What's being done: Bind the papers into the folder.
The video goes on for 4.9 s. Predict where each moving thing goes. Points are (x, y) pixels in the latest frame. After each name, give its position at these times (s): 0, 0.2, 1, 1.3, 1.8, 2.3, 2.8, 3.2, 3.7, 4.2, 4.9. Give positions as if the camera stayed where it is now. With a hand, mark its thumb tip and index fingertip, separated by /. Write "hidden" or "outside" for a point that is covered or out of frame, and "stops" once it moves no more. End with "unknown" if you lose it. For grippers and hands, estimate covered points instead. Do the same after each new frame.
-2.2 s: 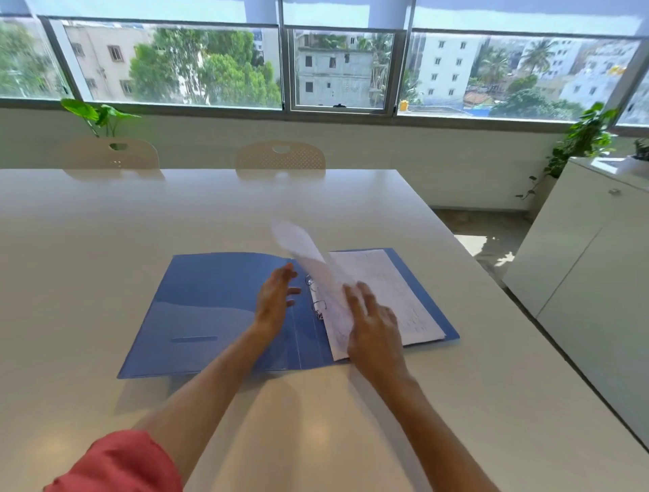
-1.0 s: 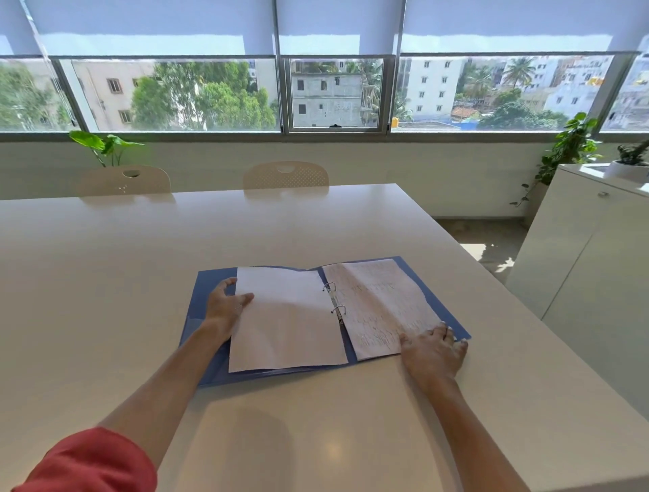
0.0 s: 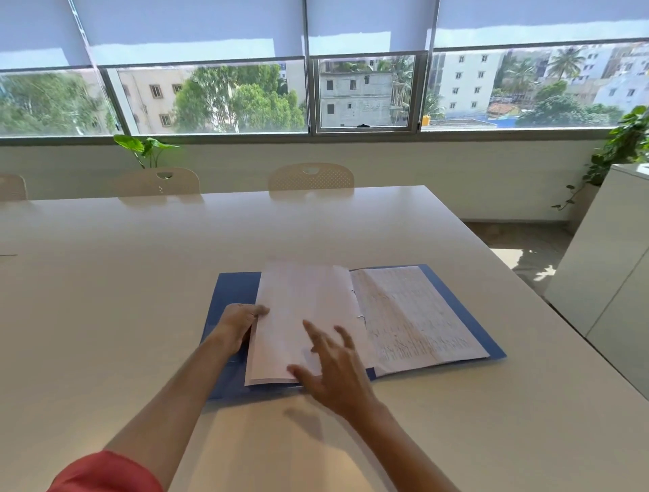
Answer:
stack of handwritten papers: (350, 321) (345, 323) (351, 327) (353, 327) (346, 322) (350, 324) (347, 326) (348, 328) (336, 325) (312, 329) (307, 330)
left hand: (268, 313)/(267, 317) (260, 314)/(262, 317) (260, 330)/(258, 302) (260, 328)/(263, 307) (249, 294)/(265, 316) (268, 318)/(267, 324) (268, 315)/(256, 327) (266, 323)/(251, 316) (264, 323)/(267, 319) (258, 307)/(268, 328) (262, 314)/(267, 332)
right hand: (289, 360)/(304, 321) (390, 325)/(414, 312) (448, 353)/(466, 345) (447, 356)/(468, 334) (345, 324)/(351, 299) (280, 360)/(292, 326) (444, 345)/(487, 345) (444, 350)/(461, 345) (401, 317)/(412, 282) (317, 357)/(314, 352) (288, 353)/(312, 358)

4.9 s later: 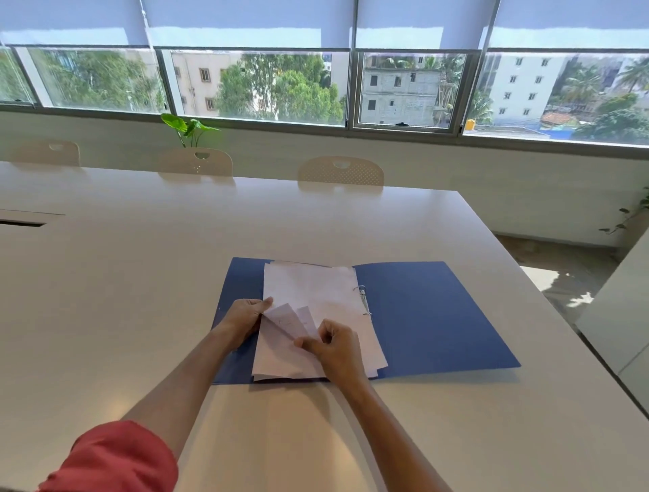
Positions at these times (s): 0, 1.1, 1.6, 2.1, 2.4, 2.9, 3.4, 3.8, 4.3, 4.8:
stack of handwritten papers: (314, 320) (319, 311) (327, 321) (305, 313) (306, 311) (303, 320) (318, 321) (326, 303) (382, 280) (410, 299)
left hand: (273, 298)/(276, 316) (268, 302)/(269, 312) (271, 305)/(264, 306) (262, 289)/(271, 302) (264, 285)/(267, 307) (273, 307)/(273, 305) (307, 256)/(313, 271) (317, 258)/(324, 273) (346, 319)/(341, 309) (367, 316)/(356, 306)
right hand: (293, 338)/(315, 347) (434, 297)/(418, 291) (480, 312)/(468, 303) (330, 283)/(323, 304) (279, 322)/(281, 342) (275, 322)/(280, 324) (290, 280)/(316, 268) (337, 293)/(335, 288) (441, 287)/(430, 278) (445, 311)/(450, 311)

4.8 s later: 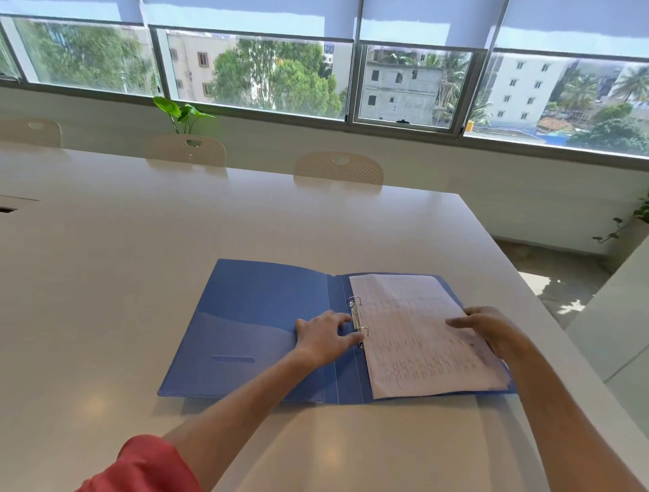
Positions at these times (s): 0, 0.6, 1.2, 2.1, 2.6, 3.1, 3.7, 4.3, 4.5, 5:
blue ring binder: (340, 333) (340, 333) (340, 334) (348, 323) (410, 313) (436, 329) (431, 334) (433, 318) (421, 303) (377, 250)
stack of handwritten papers: (422, 333) (430, 337) (439, 349) (439, 349) (439, 349) (439, 349) (439, 349) (456, 390) (440, 371) (372, 274)
left hand: (363, 330)/(352, 317) (368, 338)/(356, 320) (230, 284)/(204, 280) (254, 210)/(270, 208) (376, 263)/(363, 262) (385, 309)/(354, 297) (395, 315)/(366, 308) (382, 307)/(366, 304) (369, 294)/(359, 292) (318, 252)/(329, 241)
right hand: (447, 327)/(452, 327) (444, 332)/(465, 336) (446, 331)/(472, 337) (445, 340)/(470, 336) (472, 324)/(481, 342) (518, 293)/(495, 339) (482, 360)/(485, 340) (464, 326)/(472, 345) (460, 320)/(457, 336) (423, 282)/(417, 282)

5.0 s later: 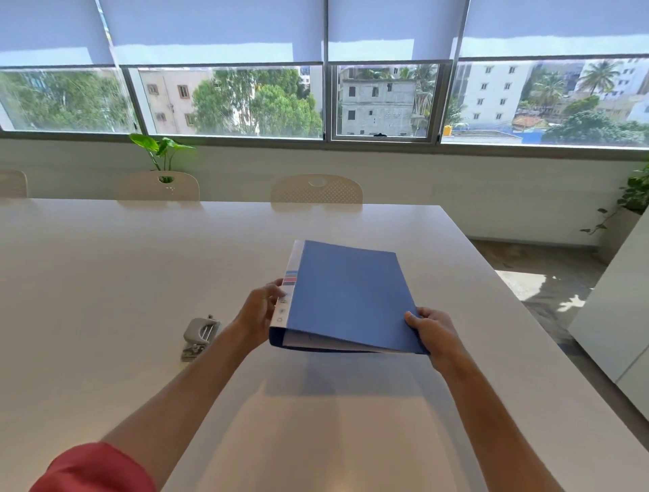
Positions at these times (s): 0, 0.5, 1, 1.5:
blue ring binder: (345, 297) (316, 255) (308, 243) (307, 247)
stack of handwritten papers: (330, 343) (298, 274) (293, 253) (295, 258)
left hand: (286, 298)/(299, 283) (275, 262)/(280, 252) (273, 247)/(278, 239) (274, 252)/(278, 244)
right hand: (406, 317)/(399, 318) (366, 265)/(361, 270) (349, 250)/(348, 257) (347, 253)/(349, 260)

